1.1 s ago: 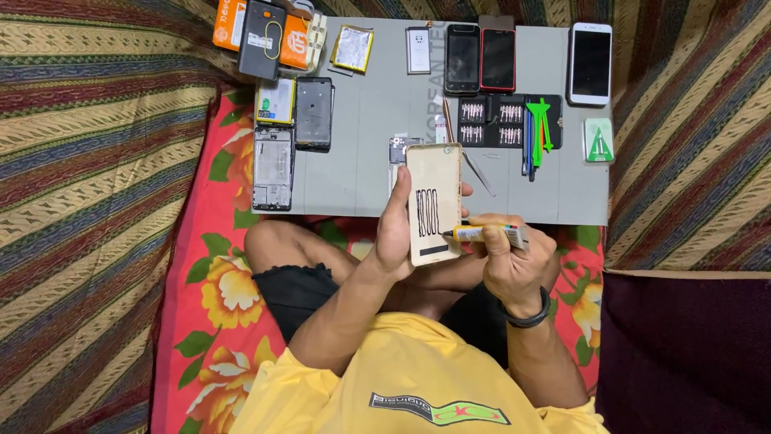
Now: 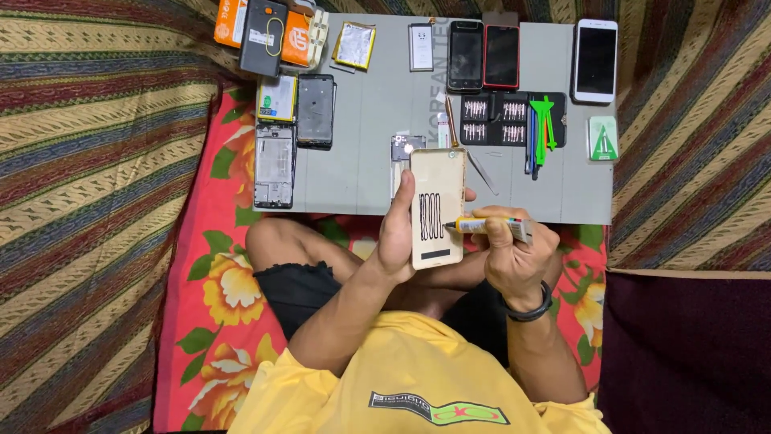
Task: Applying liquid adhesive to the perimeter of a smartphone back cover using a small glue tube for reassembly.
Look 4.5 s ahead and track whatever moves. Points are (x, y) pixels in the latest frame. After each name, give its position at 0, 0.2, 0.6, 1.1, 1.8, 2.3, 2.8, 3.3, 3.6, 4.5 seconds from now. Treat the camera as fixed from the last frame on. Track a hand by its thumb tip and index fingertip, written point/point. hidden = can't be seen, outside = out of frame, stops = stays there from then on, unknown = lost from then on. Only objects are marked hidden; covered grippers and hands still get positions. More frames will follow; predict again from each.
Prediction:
yellow and silver glue tube: (488, 225) (488, 225) (488, 221) (490, 213) (493, 207) (495, 206) (492, 212) (491, 220) (490, 224) (487, 236)
right hand: (492, 215)/(471, 212) (490, 210)/(471, 209) (493, 207)/(474, 202) (494, 200)/(476, 196) (498, 194)/(478, 190) (502, 193)/(484, 188) (495, 200)/(479, 195) (493, 206)/(476, 205) (492, 211)/(475, 208) (492, 223)/(474, 219)

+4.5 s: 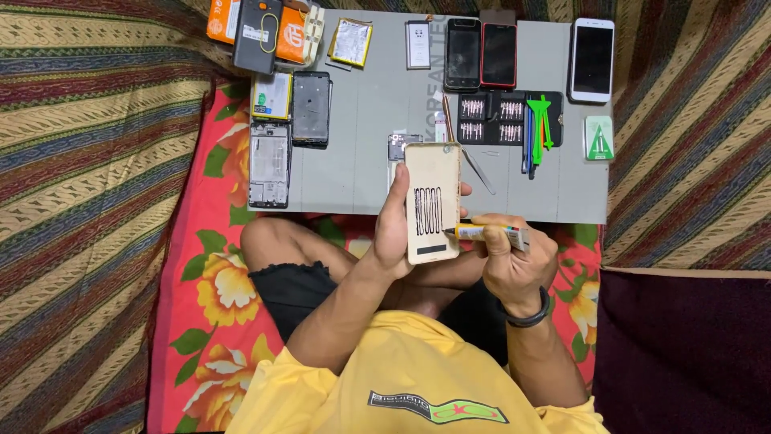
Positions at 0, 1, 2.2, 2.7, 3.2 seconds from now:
yellow and silver glue tube: (487, 234) (492, 226) (496, 202) stops
left hand: (393, 163)/(454, 175) (396, 168)/(457, 177) stops
right hand: (491, 221)/(473, 217) (497, 214)/(480, 210) (502, 193)/(484, 189) stops

